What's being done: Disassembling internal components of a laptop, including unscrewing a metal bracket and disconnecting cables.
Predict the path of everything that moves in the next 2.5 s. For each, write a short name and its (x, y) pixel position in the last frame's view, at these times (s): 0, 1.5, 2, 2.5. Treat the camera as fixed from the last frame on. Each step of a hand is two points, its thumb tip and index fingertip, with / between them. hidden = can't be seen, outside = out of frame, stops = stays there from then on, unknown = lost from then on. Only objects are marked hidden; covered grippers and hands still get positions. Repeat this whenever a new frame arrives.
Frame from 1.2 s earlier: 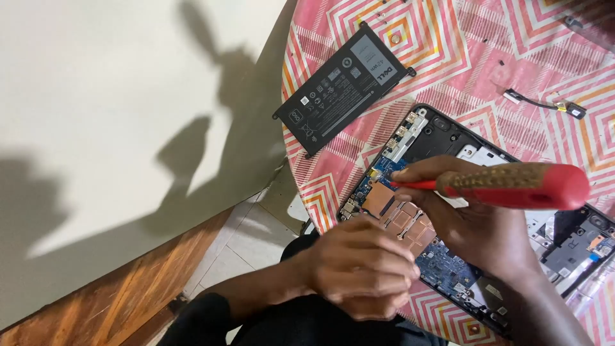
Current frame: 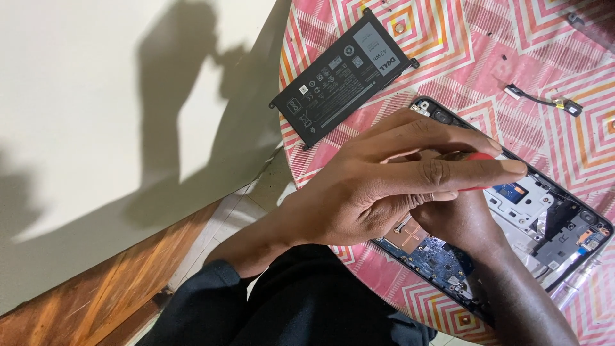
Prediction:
red-handled screwdriver: (473, 165) (431, 170) (445, 156) (472, 135)
left hand: (455, 182)/(505, 170) (422, 225)/(435, 162) (399, 185)/(409, 129) (362, 183)/(375, 169)
right hand: (405, 181)/(397, 175) (385, 182)/(379, 180) (391, 182)/(379, 167) (397, 169)/(395, 153)

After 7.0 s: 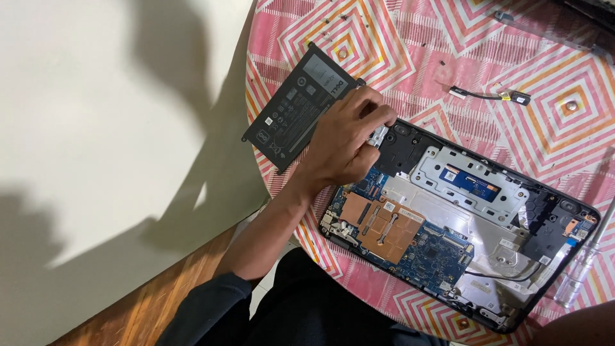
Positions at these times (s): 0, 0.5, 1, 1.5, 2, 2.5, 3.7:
red-handled screwdriver: hidden hidden (548, 233) (439, 265) (523, 255) (566, 269) (609, 285)
blue motherboard with copper heat plate: (390, 230) (390, 230) (390, 230) (390, 230) (411, 234) (431, 234) (439, 251)
left hand: (369, 144)/(394, 127) (384, 139)/(379, 135) (372, 131)/(377, 127) (369, 122)/(371, 122) (358, 131)/(373, 122) (347, 126)/(372, 124) (392, 220)/(397, 191)

